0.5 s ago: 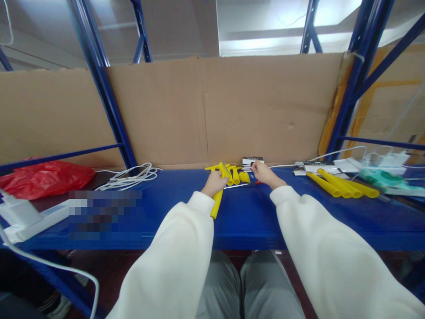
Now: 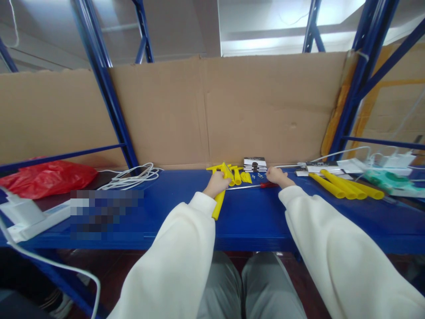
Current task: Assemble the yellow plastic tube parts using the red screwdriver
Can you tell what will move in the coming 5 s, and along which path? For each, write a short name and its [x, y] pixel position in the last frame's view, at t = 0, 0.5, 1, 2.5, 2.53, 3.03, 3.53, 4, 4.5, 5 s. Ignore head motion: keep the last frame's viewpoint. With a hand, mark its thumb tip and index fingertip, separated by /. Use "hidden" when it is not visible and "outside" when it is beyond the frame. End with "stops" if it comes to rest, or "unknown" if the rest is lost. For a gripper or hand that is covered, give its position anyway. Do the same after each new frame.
yellow T-shaped plastic tube assembly: [222, 191] [222, 192] [222, 191] [246, 187] [246, 187] [251, 186] [246, 181] [222, 173] [215, 176] [213, 179]
left hand: [228, 181]/[229, 183] [228, 181]/[230, 183] [228, 181]/[229, 183] [252, 175]/[252, 175] [253, 175]/[253, 174] [255, 175]/[257, 174] [250, 168]/[251, 167] [230, 165]/[233, 166] [229, 173]/[236, 163] [226, 180]/[236, 174]
right hand: [267, 174]/[264, 174] [264, 176]/[262, 175] [265, 176]/[260, 179] [265, 173]/[259, 175] [265, 173]/[259, 175] [265, 173]/[260, 176] [260, 177]/[253, 179] [251, 180]/[252, 183] [251, 175]/[252, 178] [262, 177]/[253, 175]

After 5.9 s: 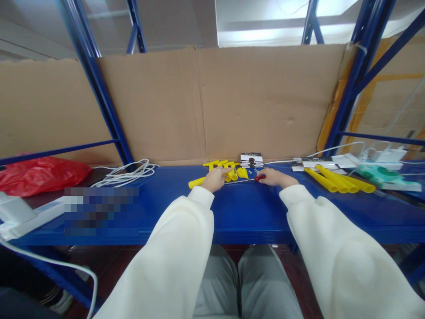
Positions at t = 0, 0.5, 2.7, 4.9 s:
yellow T-shaped plastic tube assembly: [211, 178] [211, 179] [203, 180] [214, 187]
red-handled screwdriver: [254, 180] [255, 181] [256, 171] [258, 171]
left hand: [224, 175]/[233, 169] [224, 175]/[233, 169] [216, 172]/[217, 165] [222, 180]/[222, 168]

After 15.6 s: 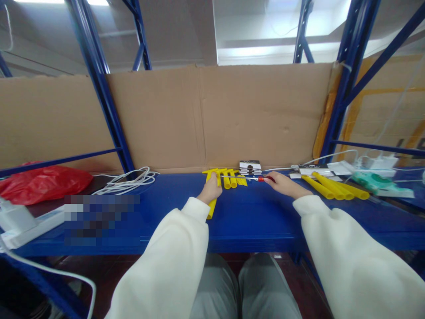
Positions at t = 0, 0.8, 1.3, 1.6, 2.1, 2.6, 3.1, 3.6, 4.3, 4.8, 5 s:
red-handled screwdriver: [257, 179] [256, 179] [258, 179] [259, 178] [259, 179] [259, 179] [259, 179] [259, 185] [254, 191] [255, 186] [255, 186]
left hand: [219, 187]/[220, 178] [218, 188]/[219, 178] [222, 188]/[224, 178] [220, 188]/[223, 178] [221, 188]/[223, 178] [221, 188]/[224, 178] [221, 188]/[224, 179] [221, 187]/[224, 178] [224, 185]/[226, 176] [225, 184]/[228, 175] [226, 184]/[229, 175]
right hand: [263, 178]/[263, 180] [264, 181]/[263, 181] [266, 181]/[266, 179] [265, 181]/[263, 179] [264, 181]/[264, 180] [264, 181]/[264, 181] [265, 180]/[266, 180] [264, 185]/[264, 184] [255, 189]/[254, 187] [228, 175]/[227, 176] [231, 174]/[229, 176]

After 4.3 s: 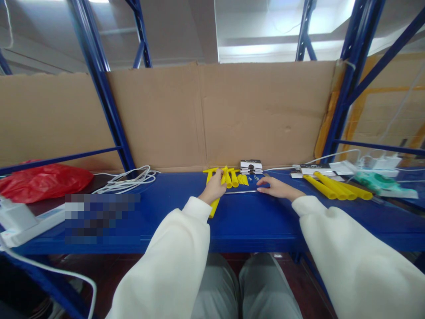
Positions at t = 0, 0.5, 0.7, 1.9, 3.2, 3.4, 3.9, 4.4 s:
yellow T-shaped plastic tube assembly: [218, 195] [220, 194] [220, 193] [219, 193] [247, 186] [249, 184] [245, 180] [223, 179]
left hand: [225, 184]/[227, 175] [226, 183]/[229, 174] [227, 183]/[230, 175] [226, 182]/[228, 172] [254, 176]/[255, 172] [254, 176]/[256, 173] [251, 171]/[251, 168] [229, 169]/[232, 155]
right hand: [257, 188]/[256, 186] [229, 174]/[228, 175] [232, 173]/[230, 175] [262, 176]/[259, 179] [266, 172]/[262, 172] [266, 171]/[262, 172] [266, 171]/[261, 171] [252, 181]/[252, 183]

